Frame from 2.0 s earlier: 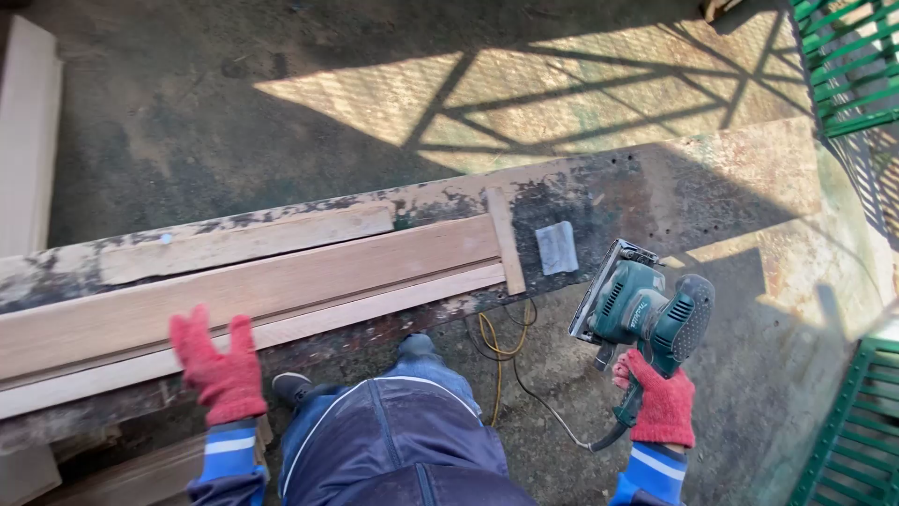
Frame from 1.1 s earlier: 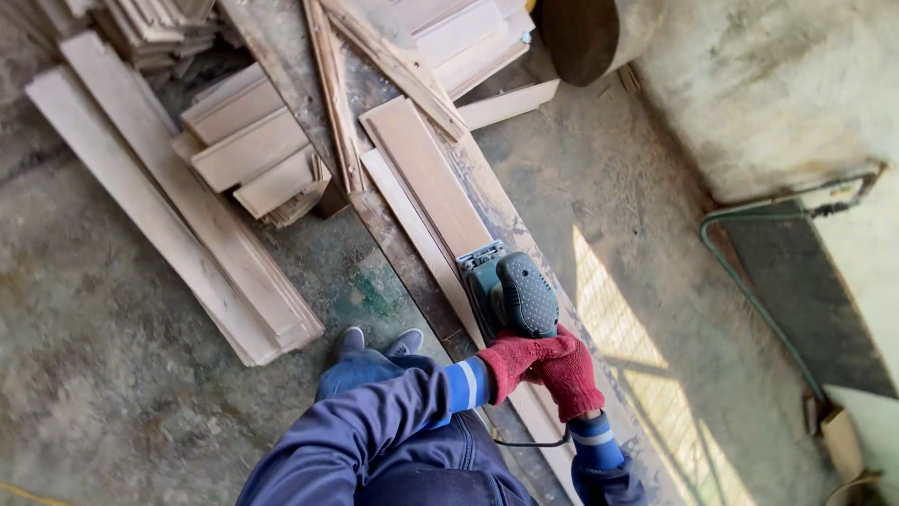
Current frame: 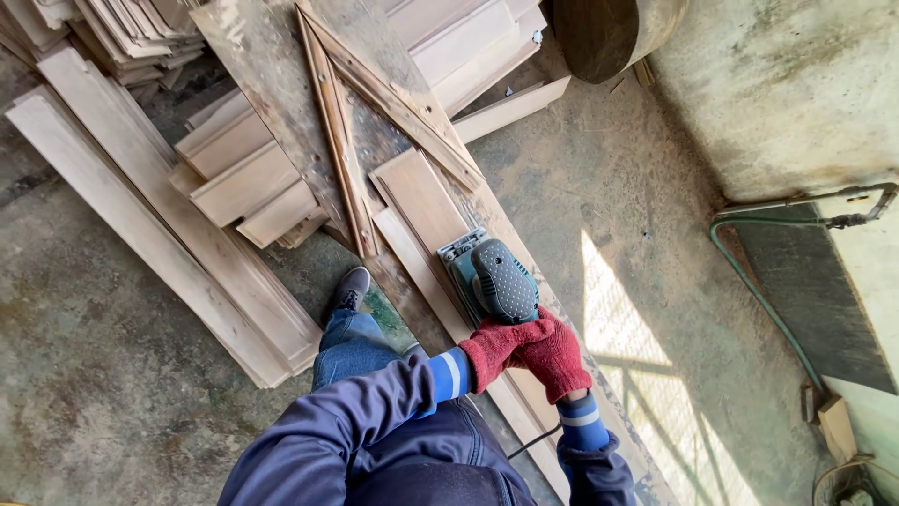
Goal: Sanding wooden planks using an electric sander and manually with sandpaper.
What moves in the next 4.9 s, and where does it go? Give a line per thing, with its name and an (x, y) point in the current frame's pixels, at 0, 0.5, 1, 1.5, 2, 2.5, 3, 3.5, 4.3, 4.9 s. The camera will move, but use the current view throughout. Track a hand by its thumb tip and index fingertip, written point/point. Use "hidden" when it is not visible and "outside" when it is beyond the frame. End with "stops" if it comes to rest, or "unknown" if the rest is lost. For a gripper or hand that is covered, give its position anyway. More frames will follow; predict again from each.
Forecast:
teal and black electric sander: (492, 280) (450, 214) (427, 185) (441, 177) (429, 176) (488, 218) (554, 296) (587, 340) (503, 236) (426, 154)
left hand: (549, 330)/(523, 312) (508, 256)/(489, 252) (484, 220)/(469, 222) (489, 221)/(481, 221) (482, 223)/(473, 223) (527, 271)/(513, 263) (587, 361)/(572, 349) (617, 398)/(607, 400) (550, 289)/(529, 280) (481, 198)/(465, 198)
right hand: (519, 322)/(520, 311) (485, 252)/(480, 247) (455, 219)/(458, 213) (464, 218)/(467, 218) (452, 211)/(456, 209) (512, 257)/(508, 260) (575, 343)/(574, 347) (590, 394)/(594, 392) (529, 283)/(532, 276) (458, 189)/(459, 189)

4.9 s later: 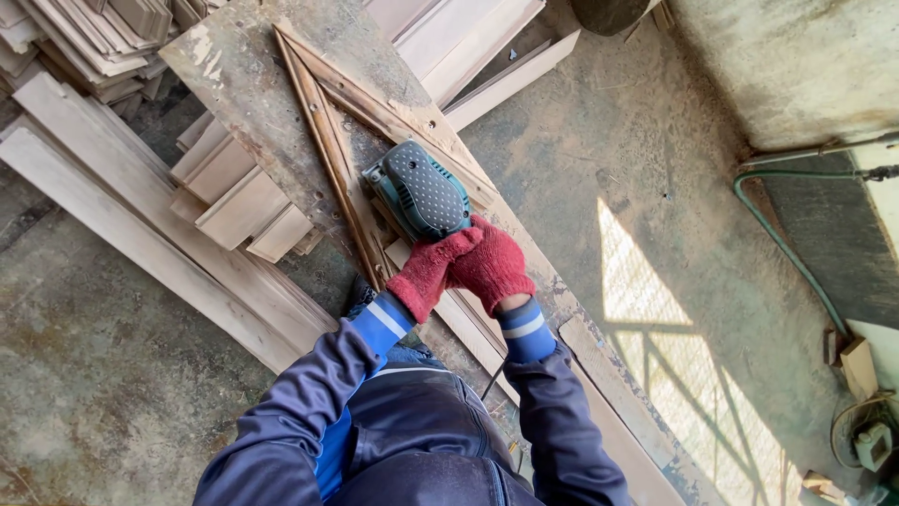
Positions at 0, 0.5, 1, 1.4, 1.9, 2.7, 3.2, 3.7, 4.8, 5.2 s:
teal and black electric sander: (419, 194) (491, 227) (556, 319) (609, 379) (575, 344) (438, 202) (442, 233) (526, 328) (638, 469) (580, 413)
left hand: (480, 235)/(464, 227) (541, 279)/(520, 265) (596, 376)/(572, 358) (638, 444)/(618, 424) (623, 418)/(588, 389) (497, 254)/(487, 244) (500, 280)/(489, 268) (591, 400)/(563, 363) outside (621, 458)/(602, 434)
right hand: (455, 238)/(456, 232) (524, 277)/(519, 273) (574, 387)/(577, 372) (611, 443)/(615, 438) (574, 403)/(579, 394) (466, 244)/(474, 238) (478, 283)/(478, 276) (554, 376)/(545, 368) outside (608, 484)/(605, 474)

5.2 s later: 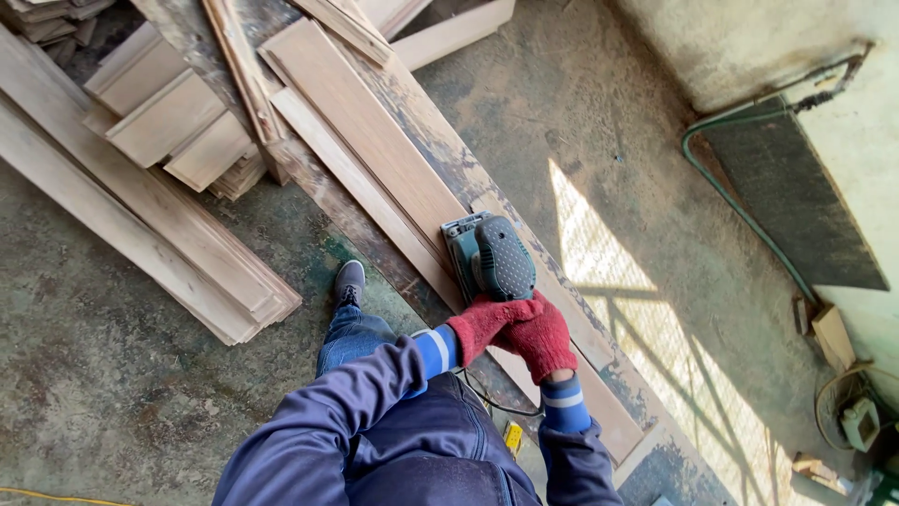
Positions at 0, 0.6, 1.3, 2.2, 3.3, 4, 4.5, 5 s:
teal and black electric sander: (490, 259) (364, 154) (329, 89) (493, 264) (551, 323) (459, 208) (554, 298) (630, 416)
left hand: (538, 305)/(526, 299) (419, 190)/(423, 192) (374, 124)/(389, 133) (537, 308)/(530, 301) (595, 381)/(575, 366) (494, 259)/(495, 253) (584, 358)/(579, 349) (676, 489)/(645, 456)
right hand: (511, 306)/(513, 307) (390, 191)/(408, 185) (361, 138)/(378, 139) (513, 308)/(520, 307) (561, 386)/(567, 374) (473, 267)/(491, 242) (574, 360)/(577, 337) (640, 475)/(640, 461)

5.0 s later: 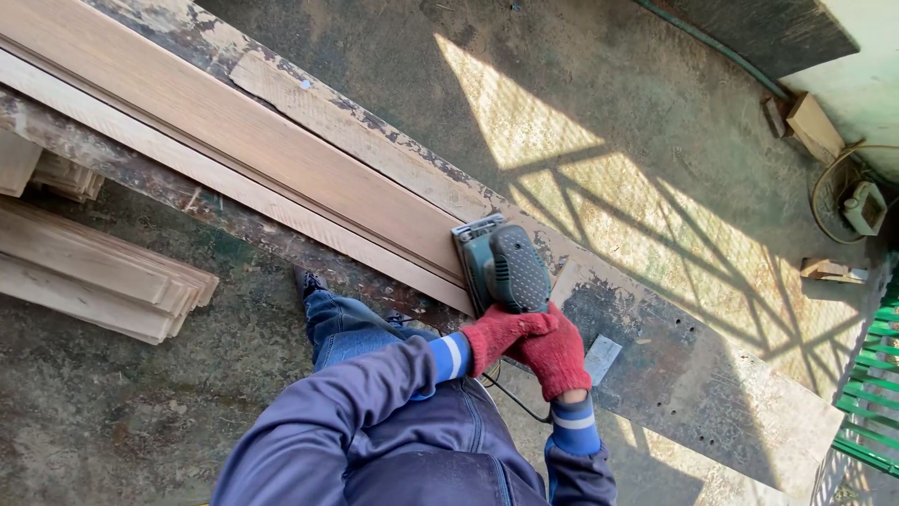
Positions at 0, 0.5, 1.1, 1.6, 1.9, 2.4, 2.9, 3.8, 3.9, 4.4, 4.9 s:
teal and black electric sander: (503, 267) (513, 268) (378, 187) (400, 199) (468, 248) (565, 288) (486, 252) (447, 225) (477, 233) (573, 256) (504, 241)
left hand: (560, 322)/(540, 304) (573, 327)/(543, 316) (449, 219)/(442, 214) (464, 238)/(459, 234) (528, 302)/(523, 297) (615, 349)/(590, 343) (563, 303)/(529, 305) (462, 292)/(443, 297) (420, 211)/(415, 216) (421, 189)/(422, 168) (419, 190)/(419, 170)
right hand: (520, 323)/(529, 309) (527, 323)/(539, 320) (412, 235)/(422, 223) (428, 252)/(437, 237) (500, 301)/(505, 289) (565, 336)/(579, 332) (507, 307)/(519, 303) (457, 282)/(480, 272) (476, 284)/(506, 284) (554, 292)/(577, 308) (493, 288)/(524, 295)

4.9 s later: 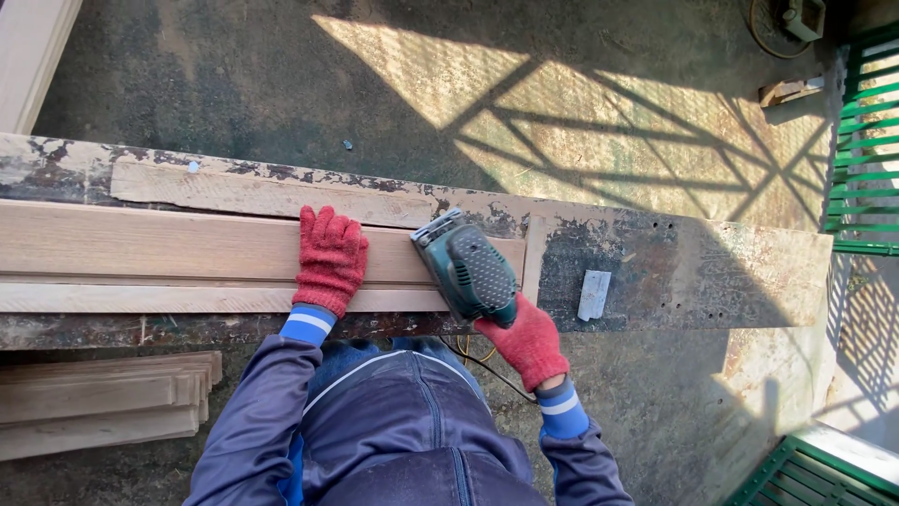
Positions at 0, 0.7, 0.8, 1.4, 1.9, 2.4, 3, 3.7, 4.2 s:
teal and black electric sander: (466, 267) (553, 267) (555, 271) (536, 250) (539, 259) (446, 259) (279, 262) (479, 255) (528, 254)
left hand: (365, 242)/(358, 226) (365, 241)/(359, 226) (365, 241)/(360, 225) (366, 240)/(360, 225) (365, 240)/(359, 225) (218, 237)/(154, 203) (139, 259)/(129, 235) (144, 261)/(131, 234) (147, 273)/(127, 225)
right hand: (470, 320)/(502, 311) (539, 312)/(562, 322) (542, 316)/(563, 325) (531, 292)/(556, 300) (534, 308)/(561, 317) (484, 308)/(493, 280) (348, 300)/(347, 276) (528, 297)/(530, 267) (572, 295)/(574, 268)

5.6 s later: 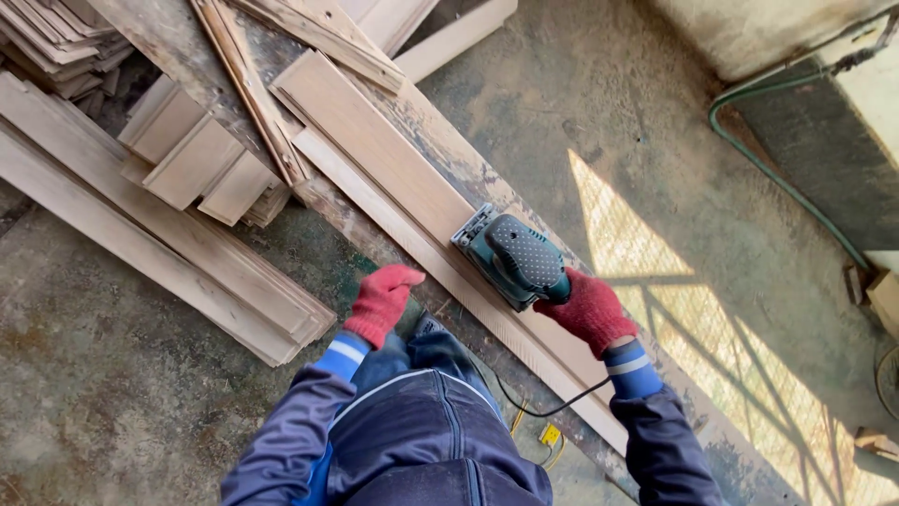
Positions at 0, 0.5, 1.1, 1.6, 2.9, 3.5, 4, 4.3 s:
teal and black electric sander: (511, 259) (451, 196) (356, 101) (302, 37) (563, 301) (528, 260) (481, 225) (539, 278)
left hand: (410, 282)/(423, 276) (274, 138)/(256, 109) (378, 159)/(367, 164) (365, 63)/(365, 79) (600, 349)/(590, 355) (579, 305)/(557, 305) (568, 267)/(541, 276) (607, 317)/(572, 322)
right hand: (534, 308)/(554, 287) (471, 240)/(493, 233) (370, 142)/(400, 134) (347, 57)/(350, 75) (571, 357)/(576, 357) (545, 308)/(548, 309) (529, 281)/(531, 290) (569, 332)/(568, 338)

